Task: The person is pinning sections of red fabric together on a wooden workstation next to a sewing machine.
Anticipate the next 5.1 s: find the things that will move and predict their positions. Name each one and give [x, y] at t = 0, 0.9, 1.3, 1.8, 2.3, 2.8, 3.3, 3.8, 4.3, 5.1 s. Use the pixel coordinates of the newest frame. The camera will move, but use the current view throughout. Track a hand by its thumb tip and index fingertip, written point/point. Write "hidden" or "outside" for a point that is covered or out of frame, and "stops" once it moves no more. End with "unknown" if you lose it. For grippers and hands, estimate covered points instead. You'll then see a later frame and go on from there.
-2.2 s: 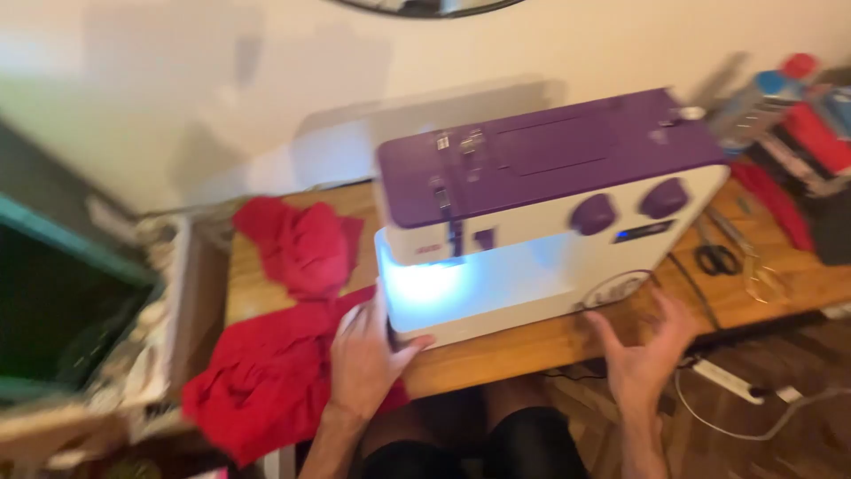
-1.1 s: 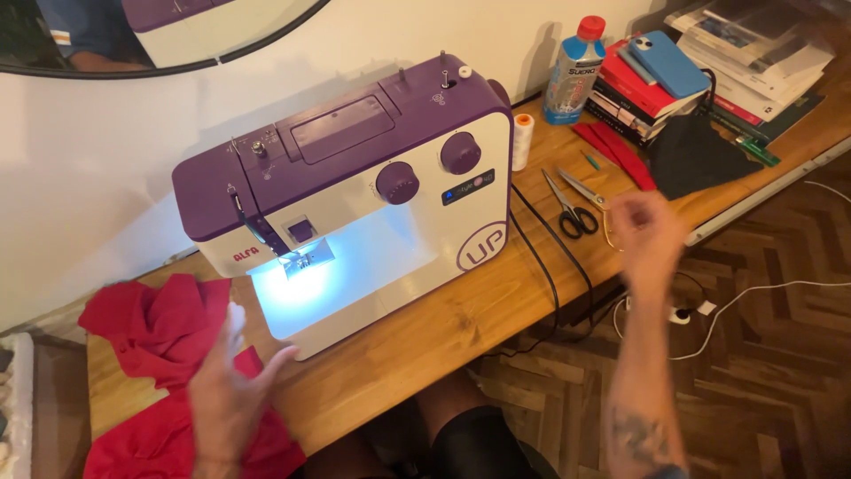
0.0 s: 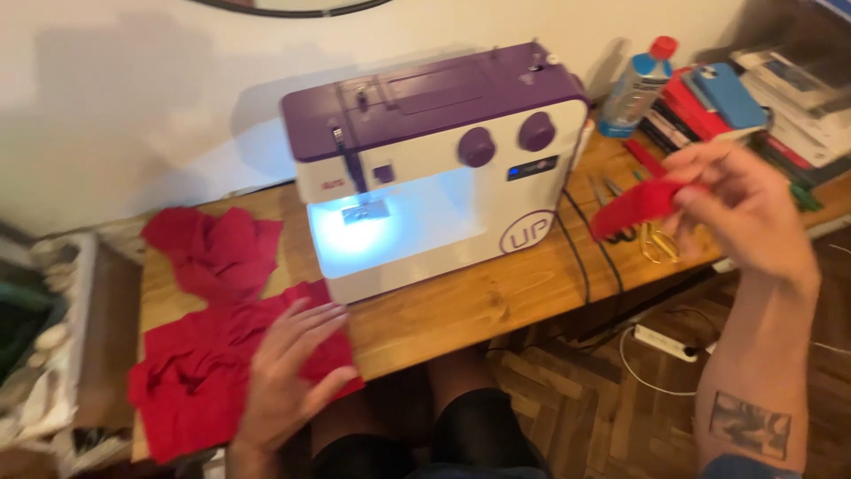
narrow red fabric strip: [638, 205] [311, 407] [278, 346] [296, 364] [303, 355] [299, 376] [308, 386] [310, 405] [288, 406] [310, 353]
left hand: [361, 369]/[346, 320] [278, 424]/[271, 397] [242, 362]/[236, 336] [259, 327]/[253, 301] [258, 324]/[250, 301] [231, 366]/[223, 342] [253, 368]/[247, 341] [233, 397]/[231, 379] [264, 394]/[275, 348] [318, 327]/[313, 294]
right hand: [676, 192]/[663, 170] [362, 390]/[357, 369] [326, 336]/[345, 313] [324, 412]/[327, 406] [337, 407]/[342, 407] [352, 405]/[362, 406] [349, 418]/[345, 416] [363, 407]/[353, 404] [331, 422]/[311, 413] [328, 365]/[346, 347]

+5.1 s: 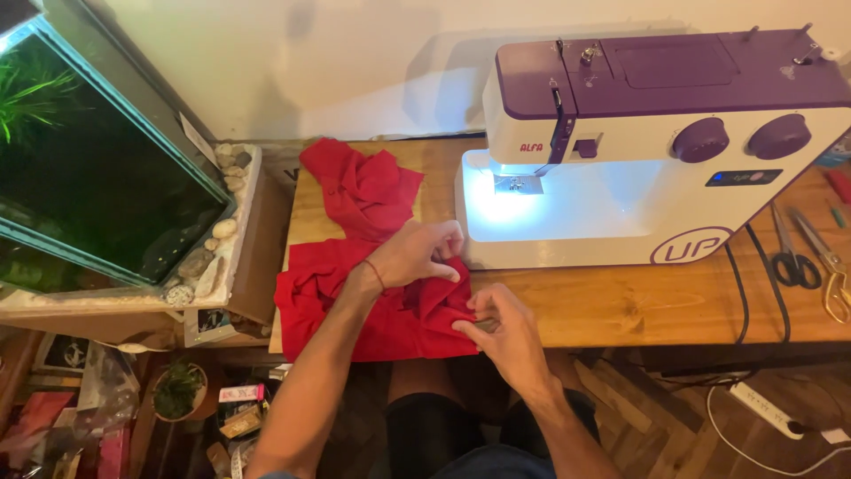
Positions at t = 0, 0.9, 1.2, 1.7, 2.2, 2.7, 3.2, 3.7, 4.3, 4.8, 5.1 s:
narrow red fabric strip: [441, 306] [436, 309] [434, 311] [434, 317] [431, 315] [432, 326] [423, 324] [419, 323] [414, 319] [412, 309] [414, 301]
large red garment with hem: [372, 309] [372, 309] [372, 309] [372, 309] [373, 283] [373, 282] [373, 284] [372, 281] [362, 285] [357, 294] [356, 292]
left hand: [459, 284]/[460, 252] [441, 292]/[441, 271] [441, 291]/[443, 272] [451, 291]/[452, 283] [458, 278]/[455, 278] [455, 300]/[453, 298] [443, 292]/[449, 297] [443, 293]/[450, 297] [436, 289]/[441, 286] [416, 272]/[441, 279] [415, 268]/[442, 268]
right hand: [461, 323]/[482, 311] [463, 289]/[477, 275] [460, 300]/[470, 276] [469, 303]/[471, 287] [468, 319]/[457, 305] [472, 322]/[460, 307] [473, 325]/[457, 316] [475, 323]/[460, 316] [479, 307]/[470, 301] [426, 333]/[410, 327] [430, 329]/[409, 322]

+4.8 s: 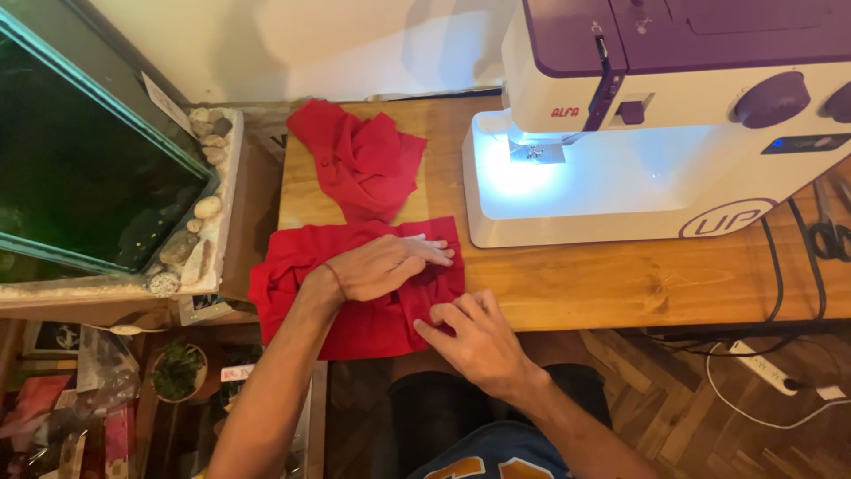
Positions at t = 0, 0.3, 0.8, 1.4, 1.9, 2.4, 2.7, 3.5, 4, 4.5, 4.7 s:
narrow red fabric strip: [419, 299] [422, 291] [449, 287] [451, 284] [450, 292] [441, 287] [434, 296] [436, 289] [457, 301] [468, 305] [459, 312]
left hand: [423, 258]/[450, 264] [422, 255]/[451, 252] [443, 292]/[450, 259] [444, 289]/[451, 262] [444, 281]/[435, 285] [439, 307]/[450, 253] [403, 291]/[445, 241] [411, 257]/[408, 240] [428, 286]/[425, 260] [455, 319]/[429, 276] [443, 315]/[420, 261]
right hand: [435, 324]/[418, 319] [440, 322]/[417, 314] [473, 302]/[466, 311] [444, 346]/[448, 307] [458, 337]/[462, 312] [455, 293]/[461, 273] [457, 316]/[442, 289] [452, 311]/[446, 305] [505, 289]/[513, 289] [494, 299]/[507, 297] [485, 316]/[498, 304]

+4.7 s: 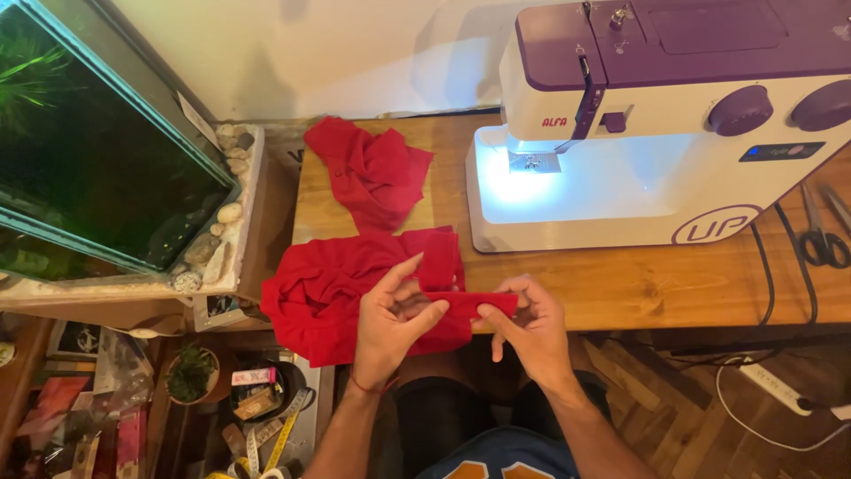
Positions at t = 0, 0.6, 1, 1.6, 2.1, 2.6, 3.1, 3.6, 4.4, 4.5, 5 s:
narrow red fabric strip: [459, 305] [450, 306] [446, 307] [459, 313] [472, 313] [466, 317] [469, 317] [465, 328] [470, 318] stops
left hand: [444, 307]/[423, 258] [428, 298]/[434, 248] [421, 277]/[438, 248] [426, 295]/[418, 266] [463, 335]/[432, 304] [451, 327]/[426, 300] [450, 326]/[433, 297] [451, 337]/[449, 325] [454, 329]/[435, 295] [452, 328]/[432, 292] [464, 336]/[431, 291]
right hand: [483, 308]/[495, 298] [471, 316]/[473, 295] [466, 327]/[461, 327] [493, 329]/[487, 306] [503, 298]/[513, 290] [507, 324]/[508, 311] [509, 311]/[541, 278] [506, 333]/[485, 307] [509, 313]/[512, 268] [490, 334]/[504, 271] [492, 323]/[499, 278]

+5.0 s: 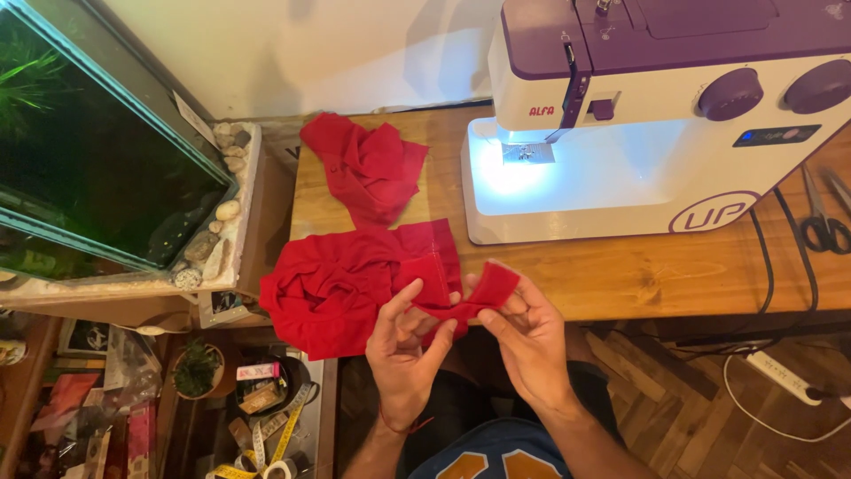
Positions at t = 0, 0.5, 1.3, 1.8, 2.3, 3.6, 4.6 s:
narrow red fabric strip: [463, 306] [450, 318] [433, 287] [434, 283] [438, 273] [438, 273] [432, 285]
large red garment with hem: [359, 287] [359, 287] [361, 299] [363, 286] [365, 280] [361, 267] [353, 269]
left hand: [455, 325]/[421, 281] [438, 327]/[430, 300] [421, 303]/[436, 271] [419, 287]/[437, 264] [419, 283]/[439, 261] [449, 291]/[438, 262] [443, 321]/[442, 256]
right hand: [483, 312]/[490, 267] [465, 326]/[476, 287] [444, 312]/[449, 299] [447, 305]/[443, 300] [452, 308]/[448, 296] [456, 306]/[451, 288] [451, 298]/[449, 290]

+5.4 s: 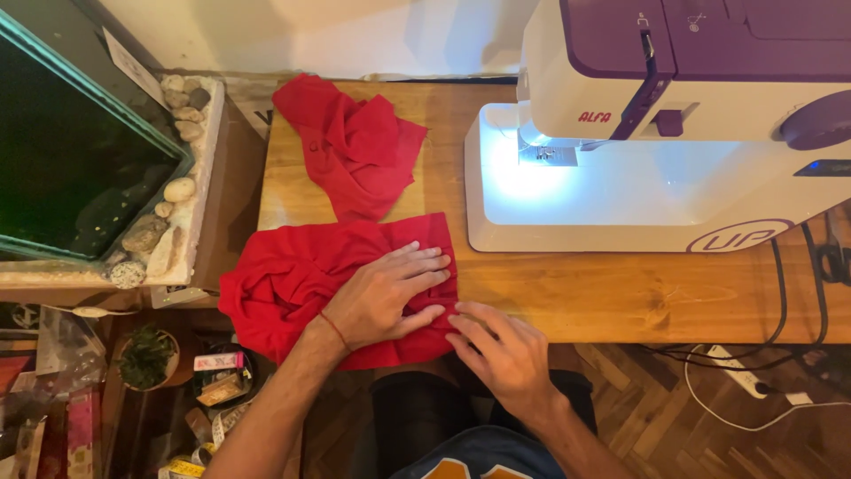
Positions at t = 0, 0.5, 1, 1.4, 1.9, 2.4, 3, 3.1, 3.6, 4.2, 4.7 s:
left hand: [443, 309]/[447, 275] [446, 304]/[445, 270] [447, 307]/[443, 269] [446, 302]/[444, 268] [440, 299]/[444, 269] [442, 302]/[445, 267] [448, 303]/[447, 265] [448, 304]/[447, 267] [448, 308]/[447, 268] [449, 307]/[445, 267] [448, 298]/[445, 254]
right hand: [450, 330]/[452, 320] [451, 333]/[456, 320] [453, 336]/[453, 322] [453, 334]/[449, 327] [451, 338]/[453, 327] [452, 333]/[455, 326] [455, 332]/[453, 322] [456, 333]/[455, 324] [457, 337]/[456, 326] [465, 302]/[468, 276] [448, 306]/[462, 265]

